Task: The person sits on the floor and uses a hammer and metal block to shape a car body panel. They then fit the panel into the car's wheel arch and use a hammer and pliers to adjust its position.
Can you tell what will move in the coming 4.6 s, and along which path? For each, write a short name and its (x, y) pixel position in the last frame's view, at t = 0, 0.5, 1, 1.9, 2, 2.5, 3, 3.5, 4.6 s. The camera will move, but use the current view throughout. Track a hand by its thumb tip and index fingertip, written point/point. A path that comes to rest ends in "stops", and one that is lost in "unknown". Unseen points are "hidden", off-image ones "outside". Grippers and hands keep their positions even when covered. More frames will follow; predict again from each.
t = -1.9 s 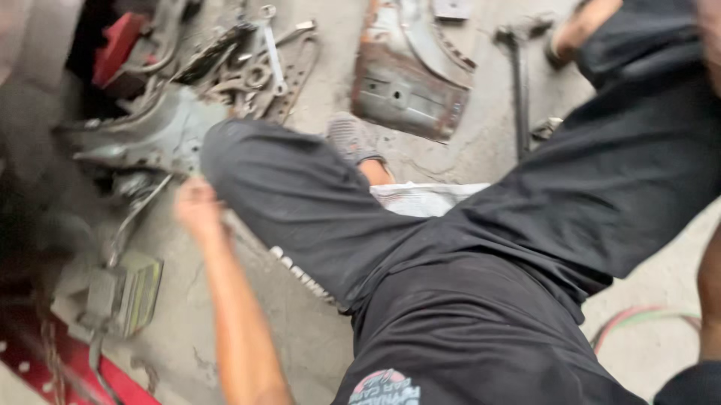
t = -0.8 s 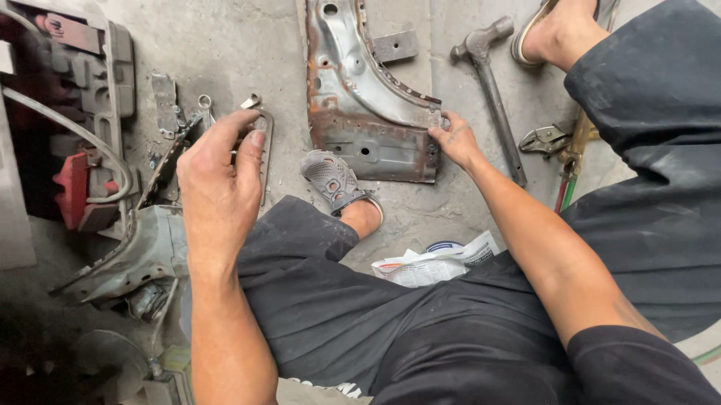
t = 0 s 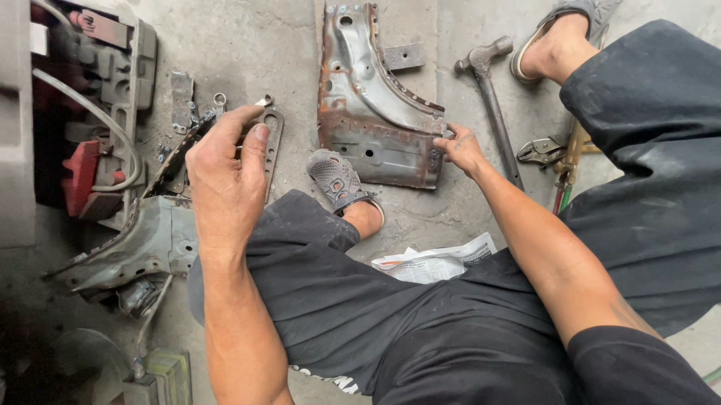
curved rusty sheet-metal body panel: (372, 113) (371, 114) (369, 115) (370, 115) (372, 115) (373, 116) (370, 115) (388, 100) (367, 137)
left hand: (261, 126)/(255, 107) (265, 129)/(256, 109) (261, 131)/(252, 109) (261, 139)/(252, 117) (262, 139)/(253, 117) (262, 139)/(253, 117) (255, 139)/(246, 119) (255, 139)/(244, 120) (262, 138)/(250, 119)
right hand: (433, 140)/(436, 123) (434, 149)/(440, 129) (432, 150)/(441, 129) (435, 149)/(439, 133) (434, 150)/(440, 136) (436, 152)/(441, 136) (435, 147)/(440, 136) (455, 120)/(461, 120) (419, 179)/(419, 167)

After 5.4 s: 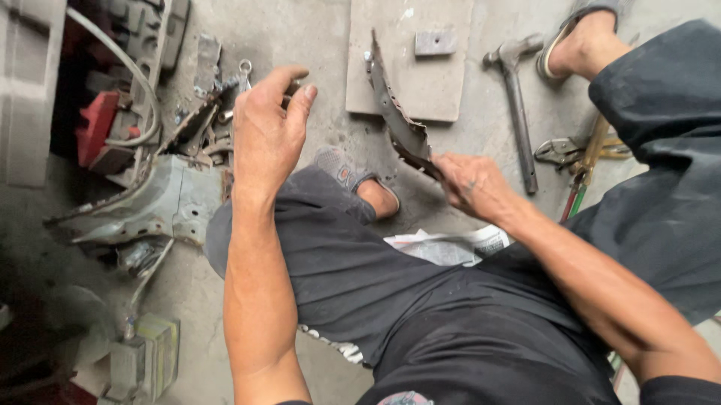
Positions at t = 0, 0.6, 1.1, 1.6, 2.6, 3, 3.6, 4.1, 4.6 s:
curved rusty sheet-metal body panel: (406, 133) (424, 169) (449, 172) (448, 172) (455, 189) (456, 176) (451, 169) (455, 166) (442, 155)
ball-peen hammer: (517, 104) (517, 104) (517, 104) (517, 104) (515, 108) (556, 82) (423, 118) (426, 101) (612, 149)
left hand: (311, 89)/(302, 70) (315, 115)/(309, 102) (444, 192)/(427, 177) (458, 182)/(438, 162) (477, 207)/(472, 207) (476, 194)/(473, 188) (474, 186)/(452, 167) (480, 178)/(474, 182) (471, 161)/(462, 161)
right hand: (443, 174)/(441, 172) (486, 213)/(459, 190) (490, 218)/(463, 197) (484, 212)/(467, 193) (508, 129)/(534, 109) (545, 94)/(554, 94) (452, 140)/(449, 116) (447, 123)/(447, 98) (594, 177)/(591, 139)

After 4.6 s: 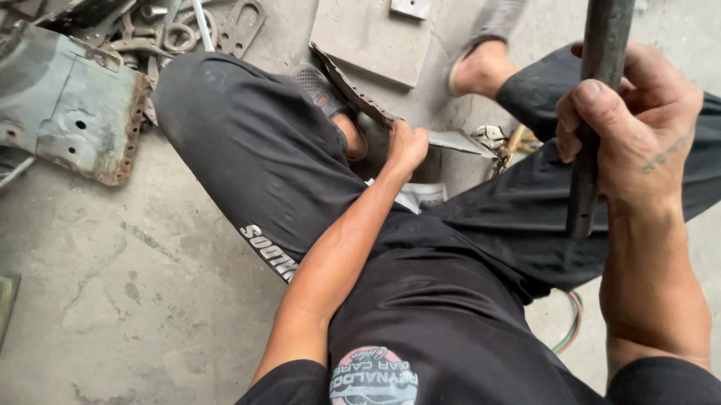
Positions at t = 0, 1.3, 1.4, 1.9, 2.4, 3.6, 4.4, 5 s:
ball-peen hammer: (605, 51) (597, 69) (628, 93) (611, 130) (629, 85) (416, 72) (412, 62) (404, 73)
small metal block with a hole: (410, 7) (410, 7) (410, 7) (418, 16) outside (333, 95) (353, 112) (365, 122)
left hand: (419, 130)/(409, 131) (380, 48)/(382, 29) (387, 33)/(398, 8) (408, 21)/(433, 11) (347, 16)/outside (330, 94)/(325, 84) (337, 102)/(342, 100) (350, 111)/(354, 111)
right hand: (580, 83)/(575, 59) (588, 137)/(585, 111) (607, 162)/(610, 144) (581, 195)/(590, 182) (593, 149)/(595, 154) (424, 111)/(417, 88) (430, 91)/(425, 65) (430, 88)/(424, 58)

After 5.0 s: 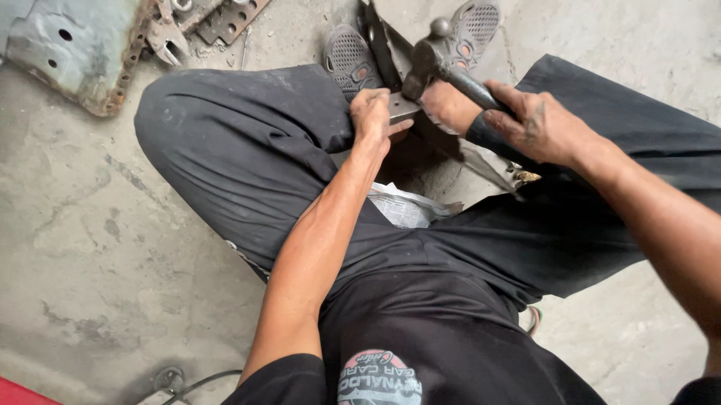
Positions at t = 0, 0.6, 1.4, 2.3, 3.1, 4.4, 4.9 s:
ball-peen hammer: (473, 90) (495, 97) (535, 65) (557, 88) (512, 94) (572, 50) (544, 76)
small metal block with a hole: (400, 107) (402, 121) (411, 119) (433, 141) (432, 147) (444, 145) (440, 145)
left hand: (386, 89)/(390, 89) (387, 108)/(392, 108) (394, 111)/(397, 108) (421, 133)/(424, 134) (416, 128)/(421, 131) (424, 134)/(428, 138) (418, 138)/(422, 141)
right hand: (491, 106)/(494, 66) (511, 114)/(508, 83) (548, 91)/(538, 50) (560, 114)/(561, 86) (564, 101)/(547, 69) (604, 73)/(589, 51) (572, 104)/(550, 62)

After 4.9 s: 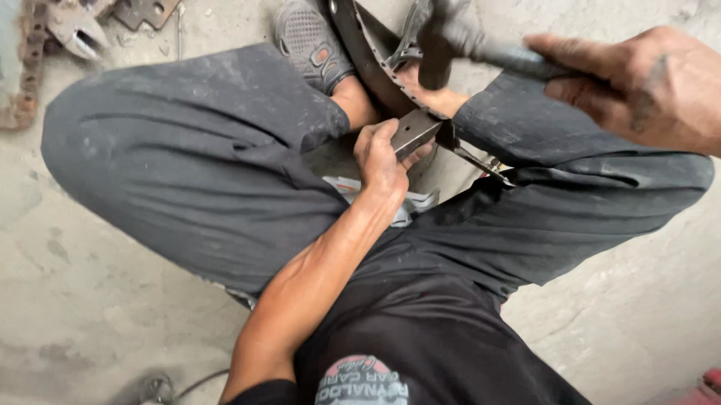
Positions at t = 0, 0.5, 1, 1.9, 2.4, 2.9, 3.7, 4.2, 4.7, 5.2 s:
ball-peen hammer: (524, 62) (447, 69) (422, 59) (469, 34) (466, 19) (461, 15) (399, 38) (405, 18) (423, 16) (420, 10)
small metal block with a hole: (413, 133) (359, 86) (330, 53) (323, 35) (319, 21) (314, 14) (303, 9) (311, 11) stops
left hand: (389, 126)/(394, 129) (345, 74)/(343, 74) (312, 22)/(312, 28) (308, 6)/(306, 14) outside outside outside stops
right hand: (554, 93)/(529, 45) (463, 91)/(463, 42) (437, 84)/(443, 39) (459, 66)/(480, 24) (456, 56)/(480, 10) (456, 53)/(476, 10) (406, 68)/(417, 22) (414, 56)/(428, 5) (416, 52)/(431, 4) (414, 49)/outside

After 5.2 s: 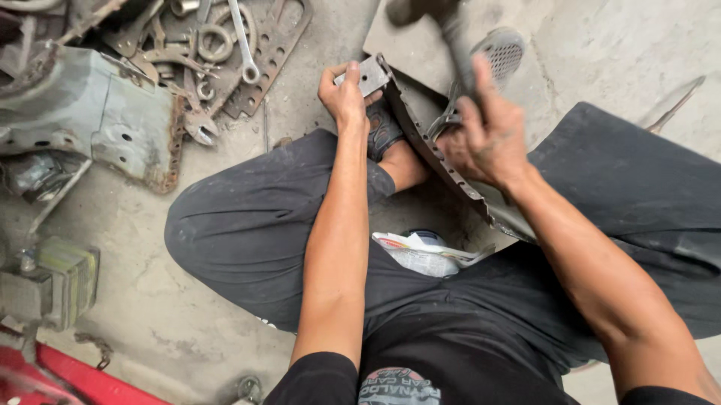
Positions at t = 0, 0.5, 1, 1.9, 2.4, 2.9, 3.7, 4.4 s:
ball-peen hammer: (464, 73) (496, 63) (496, 67) (487, 100) (468, 97) (459, 94) (451, 110) (500, 95)
small metal block with a hole: (368, 77) (373, 80) (375, 84) (372, 89) (371, 90) (370, 84) (375, 91) (387, 105)
left hand: (351, 56)/(350, 60) (356, 60)/(355, 64) (359, 64)/(357, 67) (360, 67)/(358, 71) (358, 67)/(356, 69) (356, 63)/(356, 67) (362, 67)/(360, 69) (375, 83)/(373, 85)
right hand: (460, 108)/(474, 62) (479, 105)/(499, 65) (486, 107)/(494, 84) (485, 121)/(500, 78) (473, 129)/(487, 87) (463, 123)/(473, 81) (461, 133)/(465, 89) (503, 127)/(519, 86)

